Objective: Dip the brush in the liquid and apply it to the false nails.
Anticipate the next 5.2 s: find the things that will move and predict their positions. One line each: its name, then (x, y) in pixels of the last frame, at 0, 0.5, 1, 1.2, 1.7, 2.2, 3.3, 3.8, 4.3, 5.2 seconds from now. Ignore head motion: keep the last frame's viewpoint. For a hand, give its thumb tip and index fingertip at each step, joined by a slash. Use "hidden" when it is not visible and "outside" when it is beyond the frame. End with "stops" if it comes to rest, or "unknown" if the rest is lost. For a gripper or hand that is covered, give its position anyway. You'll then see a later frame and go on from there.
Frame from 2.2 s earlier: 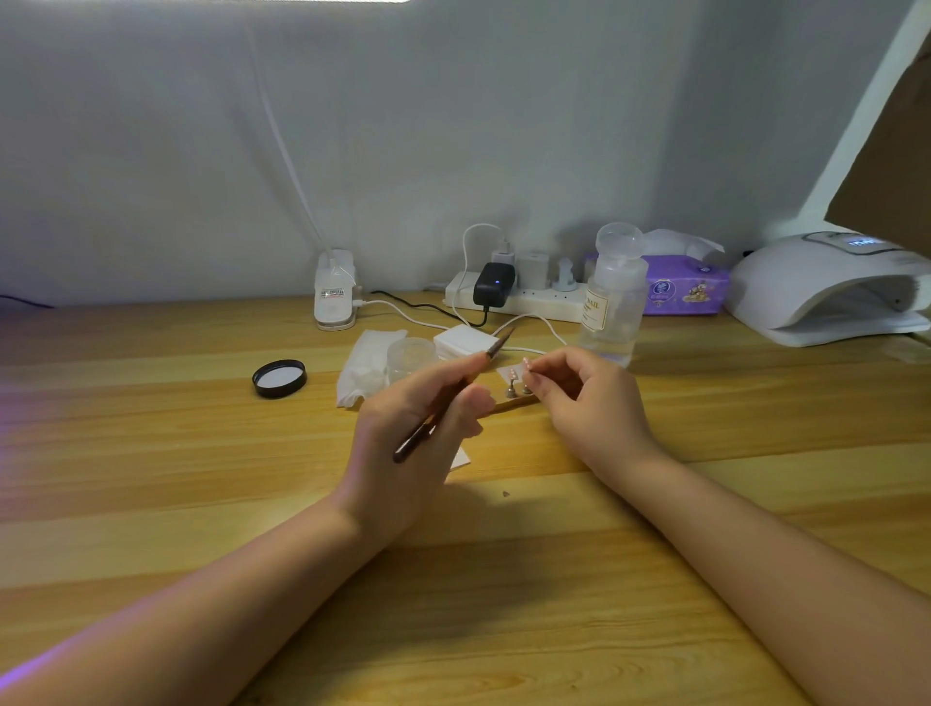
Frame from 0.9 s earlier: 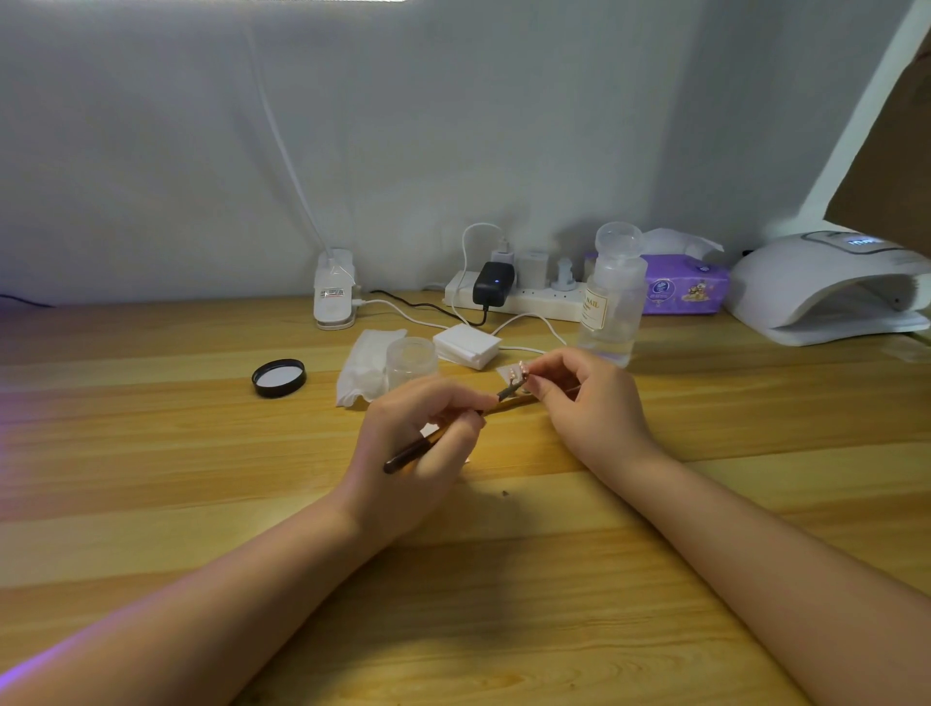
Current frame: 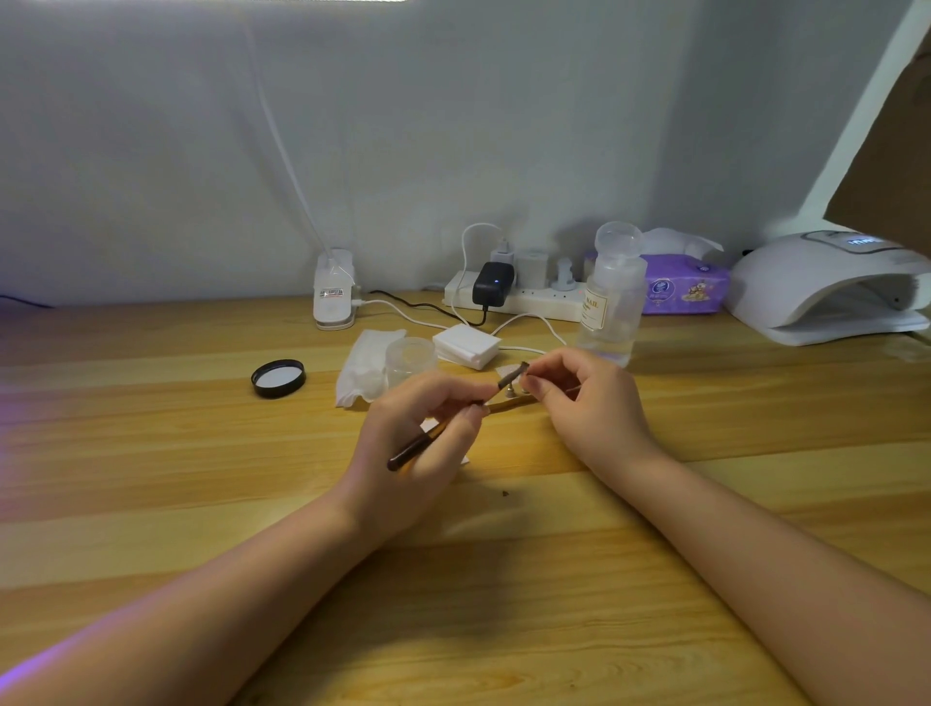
brown-handled nail brush: (457, 416) (454, 417) (448, 408) (455, 414) (457, 417) (449, 419) (456, 393) (459, 394) (475, 401) (425, 377)
pink false nail on a metal stand: (524, 373) (523, 372) (519, 373) (520, 372) (521, 372) (525, 371) (497, 404) (500, 406) (500, 407) (463, 391)
left hand: (480, 402)/(499, 384) (478, 404)/(498, 388) (469, 391)/(487, 377) (477, 398)/(496, 383) (480, 401)/(499, 385) (472, 402)/(497, 393) (478, 422)/(485, 365) (481, 427)/(486, 369) (505, 435)/(501, 361) (457, 387)/(435, 332)
right hand: (523, 377)/(518, 369) (524, 377)/(518, 369) (521, 378)/(515, 373) (520, 378)/(516, 371) (523, 377)/(518, 371) (525, 376)/(520, 371) (492, 407)/(494, 415) (504, 410)/(514, 418) (573, 377)/(590, 381) (545, 420)/(556, 405)

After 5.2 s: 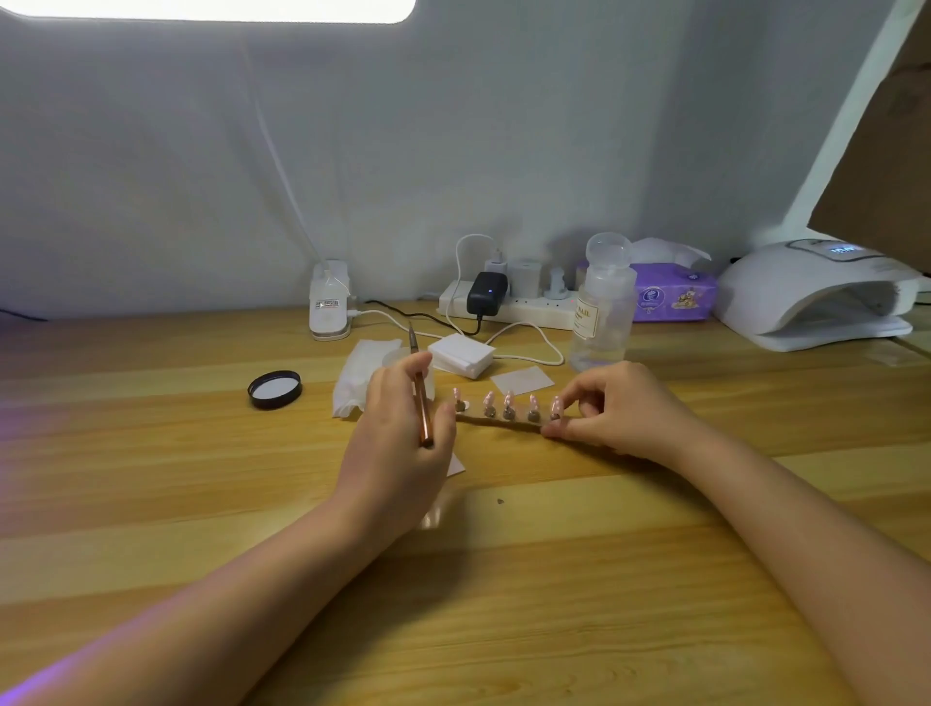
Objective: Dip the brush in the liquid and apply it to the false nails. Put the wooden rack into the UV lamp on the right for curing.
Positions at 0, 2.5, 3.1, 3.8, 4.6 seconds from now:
brown-handled nail brush: (420, 387) (689, 376) (693, 371) (679, 361) (460, 334)
wooden false-nail rack: (508, 421) (853, 321) stops
left hand: (452, 396)/(431, 343) (718, 378)/(715, 351) (717, 370)/(713, 347) (698, 358)/(696, 339) (290, 375)/(285, 347)
right hand: (540, 428)/(550, 412) (849, 299)/(887, 312) (825, 253)/(824, 248) (744, 355)/(705, 322) (468, 360)/(429, 307)

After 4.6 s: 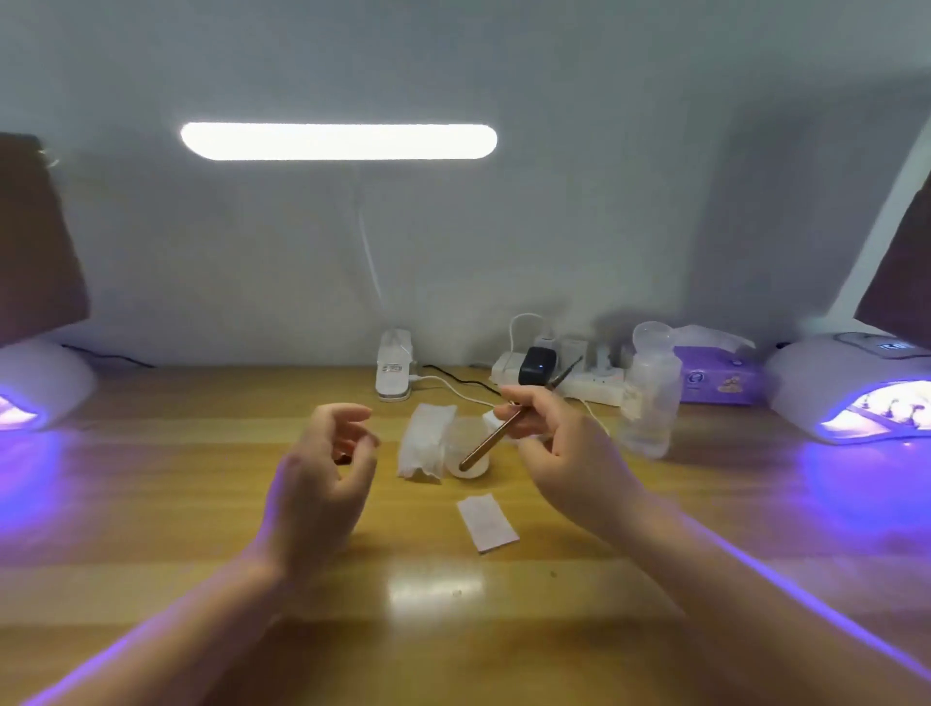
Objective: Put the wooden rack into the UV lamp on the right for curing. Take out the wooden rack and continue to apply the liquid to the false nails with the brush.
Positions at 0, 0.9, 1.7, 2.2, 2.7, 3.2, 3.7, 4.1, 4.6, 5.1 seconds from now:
brown-handled nail brush: (519, 413) (276, 448) (262, 465) (268, 456) (372, 446) (624, 434) (627, 443) (578, 463) (518, 510) (466, 489)
wooden false-nail rack: hidden outside outside outside (50, 435) (474, 416) (514, 497) (515, 510) stops
pink false nail on a metal stand: hidden hidden hidden hidden hidden (429, 411) (478, 480) (472, 492) stops
left hand: (370, 439)/(371, 416) outside unknown
right hand: (526, 437)/(494, 387) (270, 470)/(254, 420) (256, 511)/(242, 467) (262, 475)/(246, 445) (381, 451)/(336, 456) (630, 458)/(593, 442) (629, 474)/(596, 445) (590, 483)/(549, 444) (542, 523)/(489, 462) (559, 467)/(582, 398)

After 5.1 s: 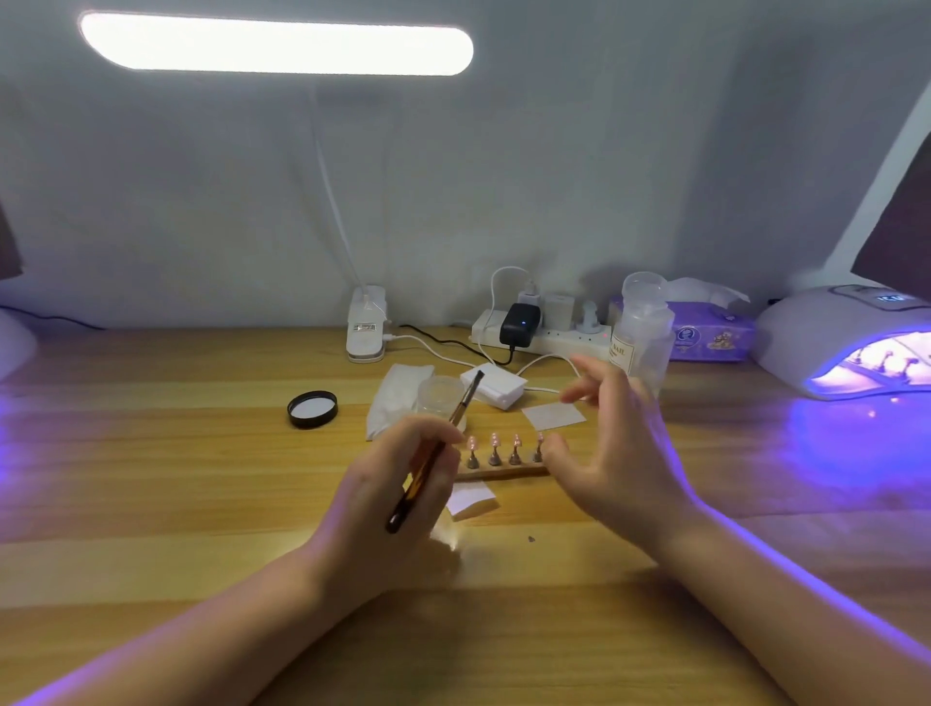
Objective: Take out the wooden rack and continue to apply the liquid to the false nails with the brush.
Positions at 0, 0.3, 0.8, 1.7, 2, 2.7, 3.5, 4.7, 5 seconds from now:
brown-handled nail brush: (436, 450) (412, 431) (372, 337) (424, 361) (425, 363) (414, 344) (410, 298) (458, 437) (460, 439)
wooden false-nail rack: (492, 472) (492, 472) (489, 468) (491, 468) (491, 469) (490, 467) (522, 458) (528, 465) (531, 466)
pink false nail on a metal stand: (449, 454) (449, 454) (447, 452) (451, 452) (450, 452) (451, 451) (482, 440) (505, 445) (507, 446)
left hand: (455, 451)/(462, 442) (438, 425)/(442, 425) (383, 326)/(394, 341) (435, 354)/(438, 374) (436, 355)/(437, 379) (419, 333)/(425, 352) (432, 290)/(436, 288) (474, 426)/(477, 412) (484, 424)/(482, 403)
right hand: (540, 426)/(567, 351) (530, 463)/(552, 384) (535, 455)/(546, 385) (537, 453)/(547, 385) (539, 451)/(548, 387) (538, 451)/(548, 385) (567, 450)/(578, 389) (503, 450)/(506, 461) (503, 446)/(506, 456)

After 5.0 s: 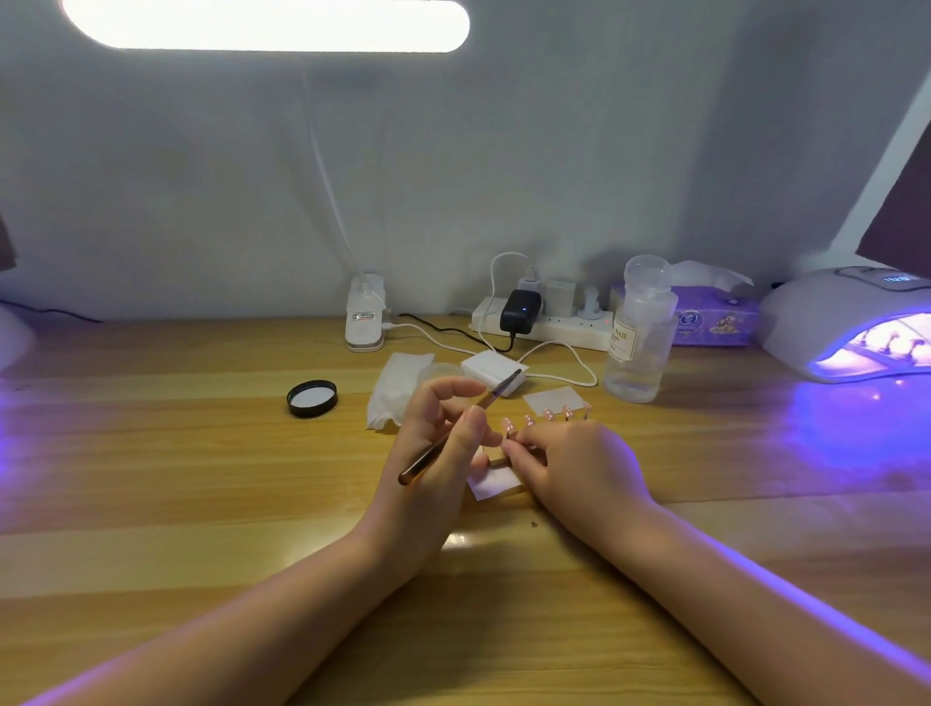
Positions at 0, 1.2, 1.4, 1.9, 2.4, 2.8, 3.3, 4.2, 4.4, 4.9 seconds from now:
brown-handled nail brush: (461, 425) (459, 438) (459, 451) (460, 460) (450, 474) (457, 466) (446, 451) (459, 457) stops
pink false nail on a metal stand: (509, 431) (522, 419) (527, 413) stops
left hand: (485, 409)/(483, 388) (494, 433)/(497, 423) (483, 436)/(500, 419) (480, 440)/(497, 422) (471, 443)/(494, 444) (481, 440)/(502, 431) (469, 426)/(488, 423) (481, 439)/(500, 415) (485, 451)/(505, 438) (483, 442)/(504, 428)
right hand: (504, 432)/(508, 443) (519, 433)/(515, 428) (527, 419)/(523, 420) (528, 418)/(525, 415) (533, 421)/(528, 411) stops

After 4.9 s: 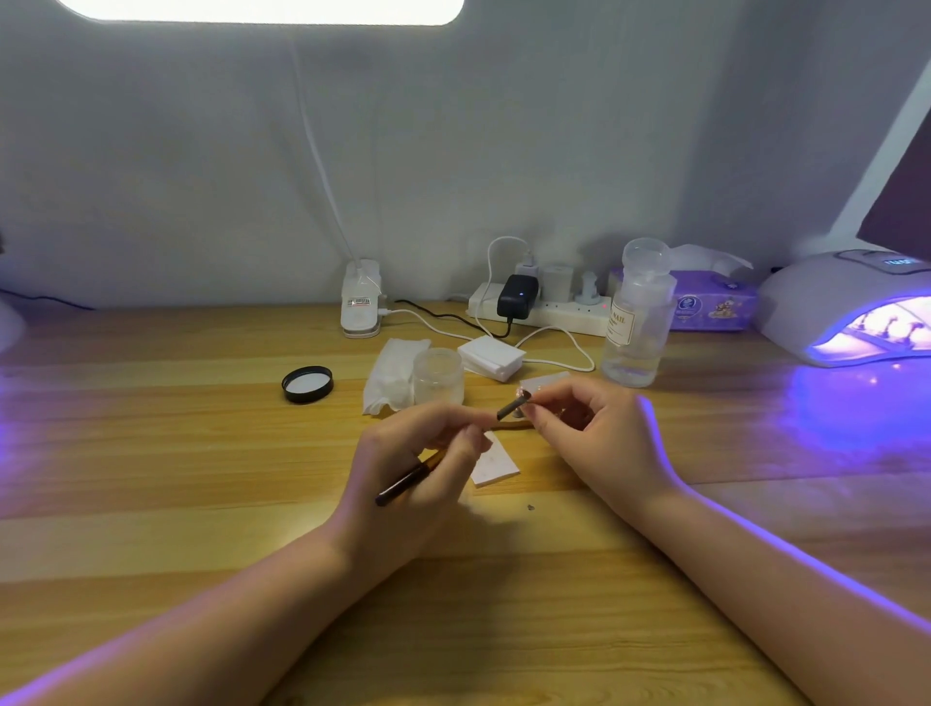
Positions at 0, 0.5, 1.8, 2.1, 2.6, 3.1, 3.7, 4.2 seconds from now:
brown-handled nail brush: (454, 447) (451, 442) (437, 435) (448, 439) (443, 434) (447, 443) stops
left hand: (478, 426)/(500, 412) (472, 420)/(495, 407) (454, 403)/(481, 397) (463, 410)/(493, 404) (457, 408)/(485, 404) (462, 417)/(493, 411) (462, 418)/(491, 411) (475, 421)/(497, 409)

